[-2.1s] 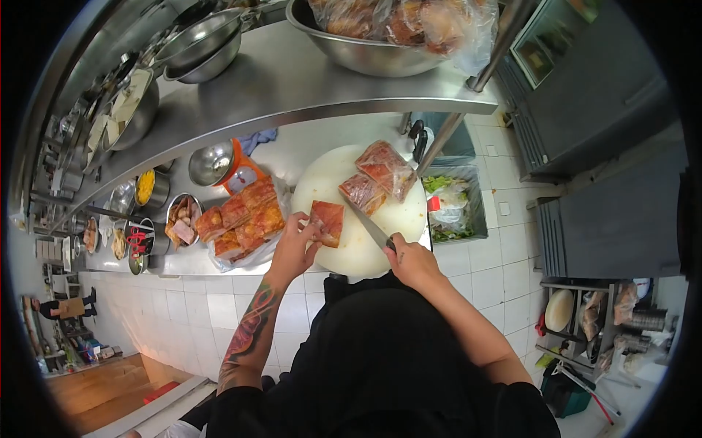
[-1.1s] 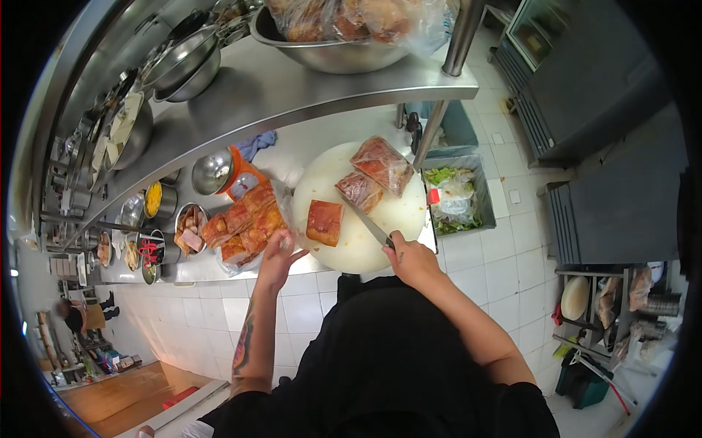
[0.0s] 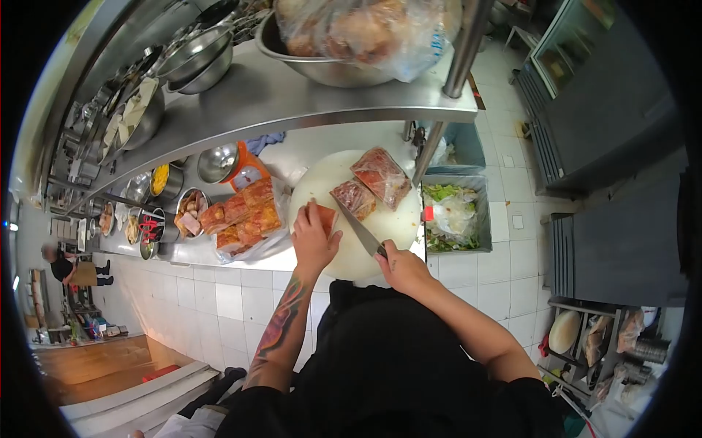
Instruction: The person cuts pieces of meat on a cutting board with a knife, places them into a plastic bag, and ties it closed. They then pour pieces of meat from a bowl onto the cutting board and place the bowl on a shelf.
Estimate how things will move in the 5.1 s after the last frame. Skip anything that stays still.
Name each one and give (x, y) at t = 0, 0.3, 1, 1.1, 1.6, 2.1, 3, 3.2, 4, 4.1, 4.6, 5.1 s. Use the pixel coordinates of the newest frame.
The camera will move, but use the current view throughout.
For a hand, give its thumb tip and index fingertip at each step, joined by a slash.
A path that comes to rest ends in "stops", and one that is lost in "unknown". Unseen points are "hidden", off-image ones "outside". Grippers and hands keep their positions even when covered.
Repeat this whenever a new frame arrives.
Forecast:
kitchen knife with black handle: (363, 233) (365, 235) (368, 232) (367, 233) (365, 237) (359, 233) (349, 242) (341, 245) (332, 236) (338, 241) (336, 235) (345, 238)
square piece of cured pork: (322, 220) (292, 200) hidden hidden hidden (313, 210) (326, 239) (325, 241) (324, 241) stops
left hand: (336, 228)/(311, 197) (304, 205)/(279, 177) (238, 154)/(235, 145) (239, 156)/(235, 147) (235, 153)/(231, 142) (315, 209)/(310, 187) (331, 252)/(323, 231) (330, 252)/(327, 236) (331, 253)/(326, 239) (331, 252)/(326, 237) (331, 249)/(327, 232) (328, 247)/(322, 231)
right hand: (379, 254)/(389, 251) (376, 260)/(385, 252) (372, 261)/(384, 251) (372, 261)/(384, 251) (369, 264)/(379, 251) (372, 252)/(381, 243) (370, 265)/(377, 256) (361, 268)/(369, 260) (350, 258)/(363, 258) (351, 260)/(365, 260) (353, 257)/(365, 258) (358, 256)/(371, 252)

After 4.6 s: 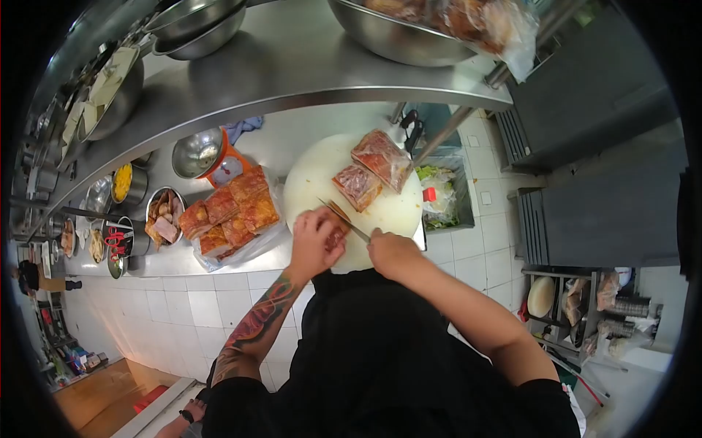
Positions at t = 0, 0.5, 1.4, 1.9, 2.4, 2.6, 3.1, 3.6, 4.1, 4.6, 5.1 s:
kitchen knife with black handle: (349, 223) (356, 226) (332, 206) (328, 179) (348, 196) (351, 213) (353, 221) (353, 223) (387, 212) (396, 214) (390, 216)
square piece of cured pork: (335, 227) (332, 227) (331, 226) (331, 225) (331, 226) (323, 224) (227, 245) (227, 233) stops
thin strips of pork: (338, 210) (338, 210) (338, 210) (338, 210) (338, 210) (338, 210) (338, 210) (338, 210) (338, 210) (287, 214) (163, 208)
left hand: (341, 239)/(336, 222) (338, 238)/(331, 221) (336, 237)/(329, 221) (337, 237)/(328, 221) (338, 237)/(324, 208) (329, 232)/(311, 203) (240, 257)/(212, 224) (244, 244)/(212, 214) (298, 240)/(291, 223) (283, 219)/(279, 212) (156, 204)/(152, 202)
right hand: (372, 245)/(381, 244) (373, 243)/(384, 238) (355, 224)/(363, 217) (353, 214)/(362, 206) (365, 218)/(374, 213) (375, 234)/(382, 229) (373, 242)/(382, 237) (372, 244)/(380, 238) (400, 243)/(403, 233) (412, 246)/(413, 237) (408, 247)/(411, 238)

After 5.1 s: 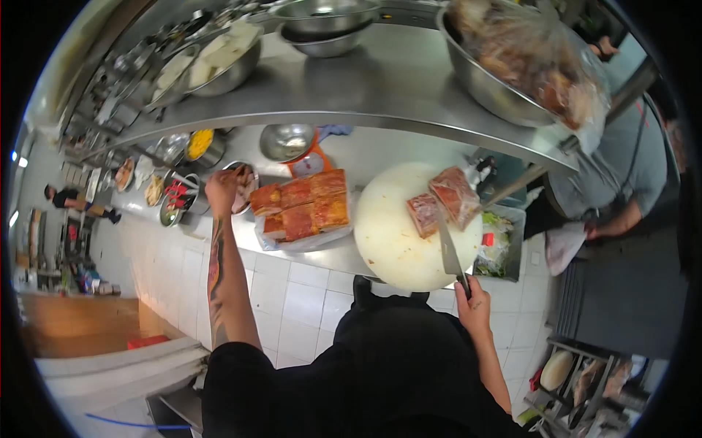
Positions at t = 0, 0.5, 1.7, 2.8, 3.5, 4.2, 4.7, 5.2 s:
kitchen knife with black handle: (450, 250) (465, 247) (464, 249) (465, 257) (464, 241) (458, 248) stops
small block of cured pork: (424, 214) (431, 215) (418, 231) (435, 230) (318, 140) hidden hidden (286, 134)
clear plastic wrap: hidden (430, 211) (407, 212) (492, 217) hidden hidden hidden hidden
left hand: (232, 174)/(228, 170) (426, 220)/(430, 190) (413, 205)/(410, 205) (495, 234)/(495, 204) (341, 148)/(325, 128) (305, 144)/(300, 129) (304, 138)/(301, 125) (308, 141)/(303, 126)

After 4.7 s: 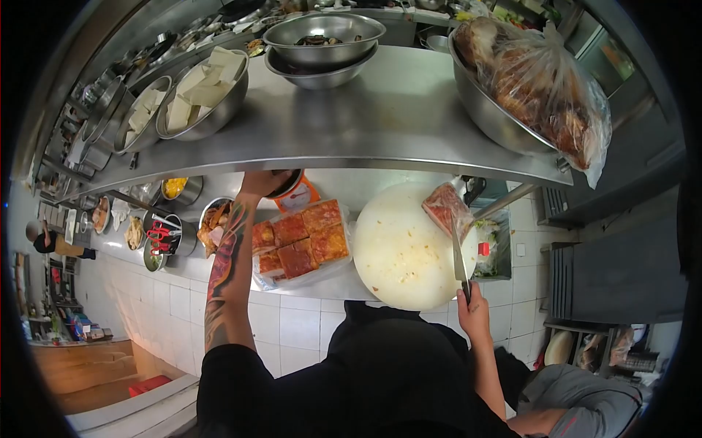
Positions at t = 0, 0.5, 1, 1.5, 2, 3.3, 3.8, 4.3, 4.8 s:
kitchen knife with black handle: (458, 260) (457, 262) (443, 261) (426, 243) (430, 266) (432, 256) stops
small block of cured pork: hidden (277, 173) (416, 255) (412, 262) (411, 262) (398, 254) (248, 272) (263, 264) (265, 266)
left hand: (290, 170)/(285, 155) (299, 176)/(291, 159) (406, 267)/(414, 235) (410, 266)/(407, 249) (408, 268)/(406, 249) (397, 268)/(387, 228) (260, 280)/(237, 248) (272, 279)/(261, 245) (271, 278)/(231, 256)
right hand: (460, 289)/(467, 279) (460, 288)/(466, 278) (453, 283)/(458, 277) (437, 273)/(443, 260) (444, 296)/(450, 290) (442, 281)/(448, 272) stops

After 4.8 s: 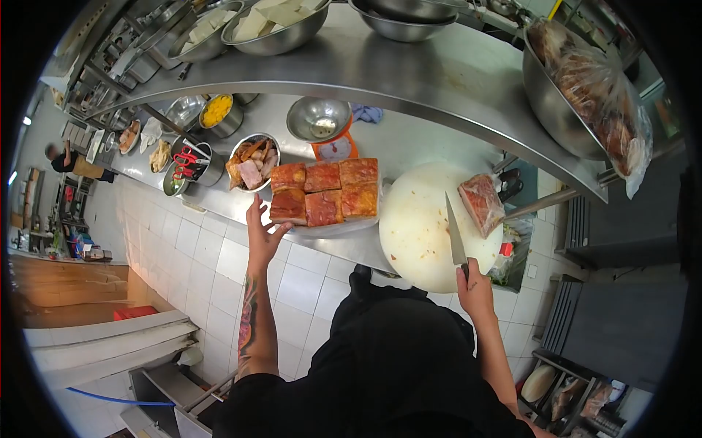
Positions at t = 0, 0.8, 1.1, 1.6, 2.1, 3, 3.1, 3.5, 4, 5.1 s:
kitchen knife with black handle: (456, 239) (502, 257) (509, 267) (488, 263) (499, 263) (491, 246) (487, 249) (485, 245) (473, 256) (437, 227)
large slab of cured pork: (482, 204) (482, 204) (482, 204) (482, 204) (482, 204) (443, 224) (439, 230) (440, 231) (433, 233) (433, 225)
small pork trimming: hidden (457, 233) (457, 232) (263, 152) hidden hidden hidden hidden hidden hidden
clear plastic wrap: hidden hidden hidden hidden hidden (454, 228) (449, 233) (449, 236) (430, 235) (425, 236)
left hand: (292, 222)/(257, 190) (344, 210)/(328, 188) (457, 239)/(465, 231) (269, 150)/(267, 146) (431, 197)/(433, 183) (454, 244)/(469, 209) (445, 249)/(456, 209) (438, 254)/(448, 215) (413, 233)/(414, 218) (427, 248)/(430, 238)
right hand: (459, 268)/(466, 259) (493, 287)/(499, 278) (502, 297)/(505, 289) (486, 297)/(491, 287) (490, 295)/(495, 287) (488, 279)/(497, 265) (487, 280)/(495, 264) (488, 276)/(496, 260) (481, 288)/(489, 268) (449, 260)/(454, 262)

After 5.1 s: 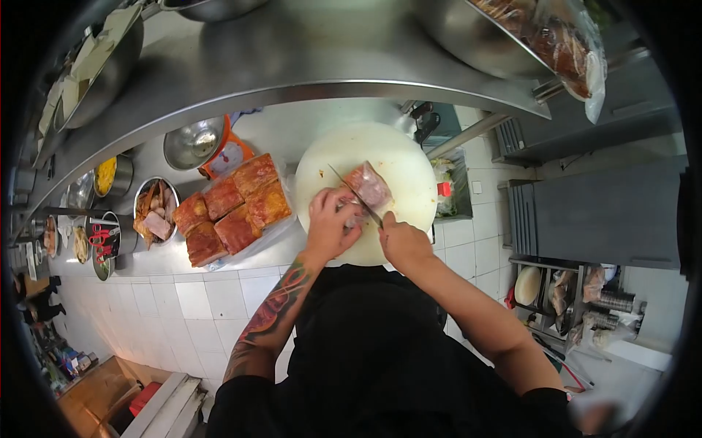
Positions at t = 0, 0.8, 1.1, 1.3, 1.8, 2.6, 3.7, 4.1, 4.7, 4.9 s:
kitchen knife with black handle: (360, 199) (396, 230) (426, 214) (424, 209) (423, 220) hidden (420, 204) stops
large slab of cured pork: (355, 197) (350, 205) (339, 205) (338, 201) (338, 201) (338, 201) (340, 137) (349, 148) stops
clear plastic wrap: (351, 214) (352, 215) (350, 220) (343, 228) (475, 178) (503, 163) hidden hidden hidden hidden
left hand: (359, 225)/(357, 213) (351, 235)/(351, 221) (345, 235)/(348, 223) (343, 233)/(346, 226) (474, 176)/(473, 167) (511, 166)/(510, 151) (347, 156)/(331, 119) (393, 192)/(376, 169) (368, 206)/(376, 187) (359, 211)/(361, 204)
right hand: (386, 229)/(393, 227) (422, 255)/(430, 250) (443, 244)/(448, 240) (437, 234)/(442, 229) (428, 233)/(434, 229) (425, 233)/(428, 231) (430, 232)/(437, 229) stops

